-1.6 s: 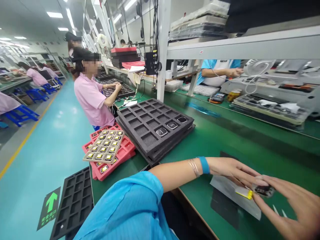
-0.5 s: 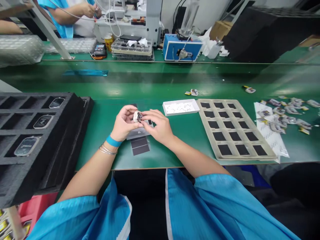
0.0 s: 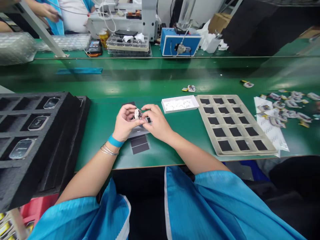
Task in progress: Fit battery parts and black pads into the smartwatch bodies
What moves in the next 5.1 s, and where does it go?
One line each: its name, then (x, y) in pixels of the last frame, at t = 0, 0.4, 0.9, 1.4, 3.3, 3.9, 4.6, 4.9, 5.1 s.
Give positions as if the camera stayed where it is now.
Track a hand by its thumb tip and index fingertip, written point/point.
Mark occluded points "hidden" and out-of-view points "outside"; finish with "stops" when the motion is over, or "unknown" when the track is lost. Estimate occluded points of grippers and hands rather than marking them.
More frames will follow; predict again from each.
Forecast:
left hand: (146, 123)/(134, 108) (140, 119)/(132, 107) (135, 115)/(133, 108) (141, 121)/(134, 109) (139, 118)/(139, 112) (141, 117)/(142, 115) (141, 110)/(140, 108) stops
right hand: (141, 121)/(142, 122) (156, 106)/(155, 109) (180, 97)/(179, 96) (144, 115)/(144, 118) (145, 116)/(146, 111) (148, 111)/(144, 104) (150, 118)/(148, 120) (149, 118)/(149, 120) (150, 116)/(150, 118)

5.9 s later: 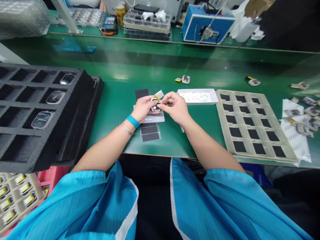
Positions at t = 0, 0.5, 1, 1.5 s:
right hand: (156, 106)/(164, 102) (158, 105)/(160, 102) (163, 98)/(161, 98) (158, 105)/(158, 98)

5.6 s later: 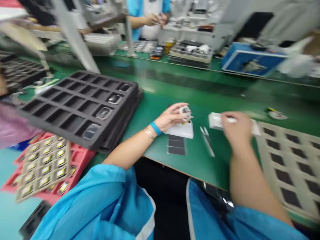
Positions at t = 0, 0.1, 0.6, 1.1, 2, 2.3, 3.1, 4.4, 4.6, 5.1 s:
smartwatch body with yellow-edged battery: (186, 113) (188, 115) (197, 120) (200, 121) (194, 117) (197, 128) (185, 119) (188, 122) (189, 122) (192, 127)
white backing sheet with black pads: (181, 130) (181, 130) (181, 130) (181, 130) (181, 130) (181, 130) (177, 133) (179, 138) stops
small black pad: hidden hidden hidden hidden hidden hidden (186, 126) (186, 129) (196, 124) (190, 127)
left hand: (187, 117)/(187, 105) (189, 118)/(187, 106) (194, 127)/(191, 112) (199, 129)/(192, 117) (191, 119)/(188, 112) (193, 127)/(193, 120) (183, 116)/(182, 113) (186, 118)/(185, 114) (186, 118)/(186, 115) (193, 123)/(193, 119)

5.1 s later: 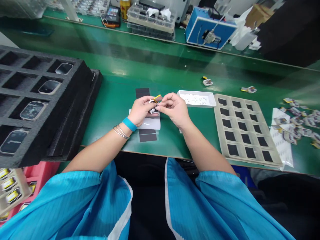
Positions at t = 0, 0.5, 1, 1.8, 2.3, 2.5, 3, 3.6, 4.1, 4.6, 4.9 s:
smartwatch body with yellow-edged battery: (154, 109) (153, 108) (157, 107) (153, 102) (124, 115) outside outside stops
smartwatch body with yellow-edged battery: (207, 82) (207, 82) (207, 82) (207, 82) (207, 82) (207, 82) (196, 78) (190, 76) (162, 87) (172, 93) (195, 83)
white backing sheet with black pads: (150, 123) (150, 123) (150, 123) (150, 123) (150, 123) (143, 121) (147, 120) stops
left hand: (158, 104)/(158, 100) (157, 104)/(156, 101) (159, 108)/(158, 101) (159, 106)/(158, 98) (128, 115)/(134, 98) (2, 139)/(1, 102) outside (122, 120)/(131, 113) (153, 89)/(157, 86) (155, 105)/(154, 92) (154, 105)/(150, 88)
right hand: (155, 107)/(161, 103) (155, 108)/(159, 106) (160, 99)/(159, 100) (152, 109)/(152, 96) (146, 118)/(143, 104) (144, 124)/(143, 114) (173, 71)/(182, 69) (184, 80)/(186, 77) (160, 100)/(157, 84) (154, 110)/(154, 99) (154, 103)/(153, 101)

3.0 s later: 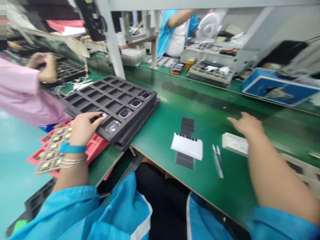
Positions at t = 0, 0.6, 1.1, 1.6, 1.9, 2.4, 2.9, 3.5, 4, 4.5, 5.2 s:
smartwatch body with yellow-edged battery: (260, 130) (248, 125) (233, 130) (248, 138) (274, 140) (262, 140) (252, 138) (246, 138) (237, 139) (247, 135) (244, 147)
left hand: (106, 116)/(105, 115) (185, 140)/(202, 139) (209, 126)/(210, 124) (207, 139)/(207, 128) (206, 138)/(205, 124) (207, 143)/(204, 127) (207, 142)/(202, 127) (206, 136)/(204, 126) (209, 141)/(206, 129) (204, 132)/(202, 122) (207, 141)/(208, 135)
right hand: (227, 115)/(238, 116) (238, 126)/(242, 124) (211, 137)/(214, 123) (204, 143)/(208, 134) (206, 137)/(205, 135) (207, 136)/(203, 136) (208, 138)/(203, 137) (239, 135)/(238, 134) (210, 137)/(208, 138) (202, 142)/(203, 136) (213, 136)/(212, 130)

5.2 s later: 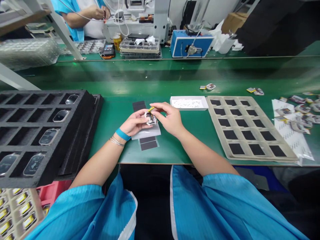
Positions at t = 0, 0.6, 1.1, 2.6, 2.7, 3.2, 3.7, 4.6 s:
smartwatch body with yellow-edged battery: (150, 119) (142, 115) (144, 115) (145, 114) (145, 113) (146, 118) stops
left hand: (150, 119)/(151, 112) (143, 111)/(141, 110) (145, 111)/(142, 109) (144, 110)/(142, 108) (144, 110)/(143, 108) (150, 114)/(149, 112) (150, 115)/(150, 114) (152, 117)/(152, 112)
right hand: (152, 111)/(149, 106) (152, 116)/(150, 117) (155, 122)/(154, 116) (155, 115)/(153, 117) (155, 111)/(154, 113) (147, 118)/(153, 115) (147, 117)/(153, 115) (150, 112)/(149, 112)

